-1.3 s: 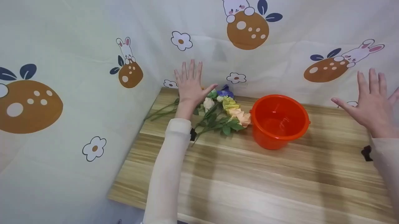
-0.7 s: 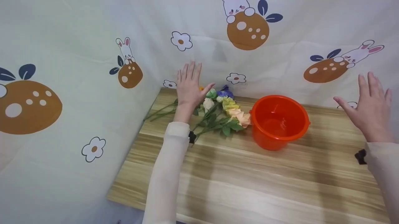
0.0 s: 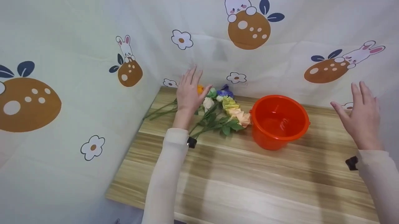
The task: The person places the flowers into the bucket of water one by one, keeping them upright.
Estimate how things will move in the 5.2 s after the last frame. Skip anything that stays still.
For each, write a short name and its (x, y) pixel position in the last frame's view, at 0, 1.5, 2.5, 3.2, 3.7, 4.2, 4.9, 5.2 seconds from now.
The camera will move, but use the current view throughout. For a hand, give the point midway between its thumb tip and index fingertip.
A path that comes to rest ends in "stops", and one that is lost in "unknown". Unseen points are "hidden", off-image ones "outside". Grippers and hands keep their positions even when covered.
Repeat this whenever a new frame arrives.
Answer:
left hand: (204, 79) (210, 104) (209, 116) (211, 124) (211, 127) (210, 130) stops
right hand: (342, 94) (320, 114) (309, 119) (301, 123) (299, 126) stops

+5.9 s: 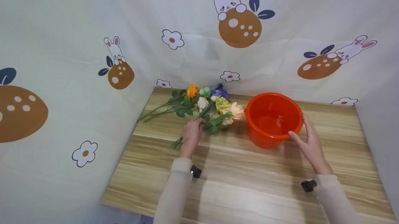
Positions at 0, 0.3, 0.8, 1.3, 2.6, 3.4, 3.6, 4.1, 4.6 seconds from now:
peach rose with leafy stem: (221, 119) (221, 118) (218, 114) (217, 106) (222, 88) (229, 83) (229, 79) (241, 73) (255, 69)
left hand: (201, 125) (201, 124) (197, 121) (198, 118) (212, 109) (219, 104) (220, 100) (234, 94) (248, 89)

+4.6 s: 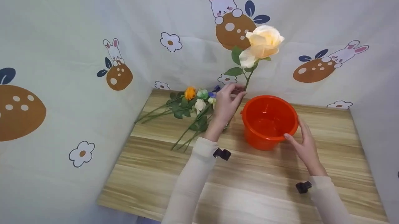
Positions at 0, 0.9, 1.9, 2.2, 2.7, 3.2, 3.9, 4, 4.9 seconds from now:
peach rose with leafy stem: (251, 72) (269, 71) (283, 87) (281, 94) (282, 96) (292, 105) stops
left hand: (244, 91) (263, 89) (273, 106) (273, 111) (272, 113) (273, 114) (274, 112) (274, 112) (262, 108)

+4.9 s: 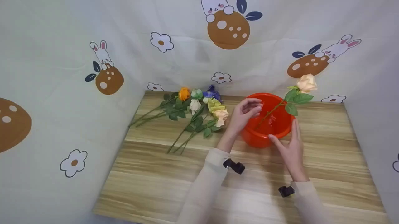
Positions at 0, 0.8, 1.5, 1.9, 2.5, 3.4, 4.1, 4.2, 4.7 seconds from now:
peach rose with leafy stem: (206, 126) (206, 126) (206, 126) (206, 126) (206, 126) (206, 129) (201, 126) (202, 125) (194, 110)
left hand: (258, 106) (222, 116) (201, 121) (195, 127) (193, 133) (193, 140) (186, 134) (185, 133) (182, 126)

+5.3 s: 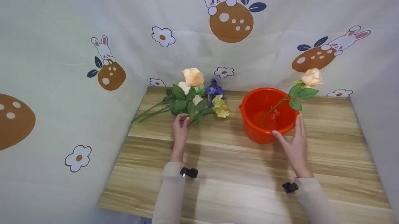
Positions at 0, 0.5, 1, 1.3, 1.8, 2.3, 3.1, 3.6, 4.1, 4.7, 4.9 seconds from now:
peach rose with leafy stem: (190, 100) (193, 100) (201, 93) (207, 88) (215, 81) (223, 75) (251, 68) (266, 67) (272, 76) (278, 85) (279, 87)
left hand: (186, 118) (194, 114) (202, 108) (208, 104) (216, 98) (223, 95) (245, 88) (259, 86) (265, 95) (265, 102) (264, 104)

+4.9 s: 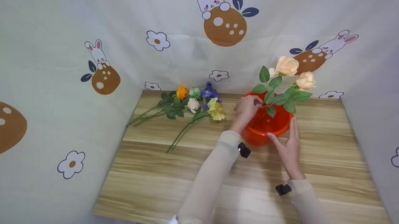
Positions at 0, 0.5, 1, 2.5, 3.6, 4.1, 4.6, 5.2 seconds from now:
peach rose with leafy stem: (272, 90) (278, 96) (275, 99) stops
left hand: (259, 106) (262, 111) (264, 110) (243, 106) (206, 116) (197, 121) (194, 125) (194, 127)

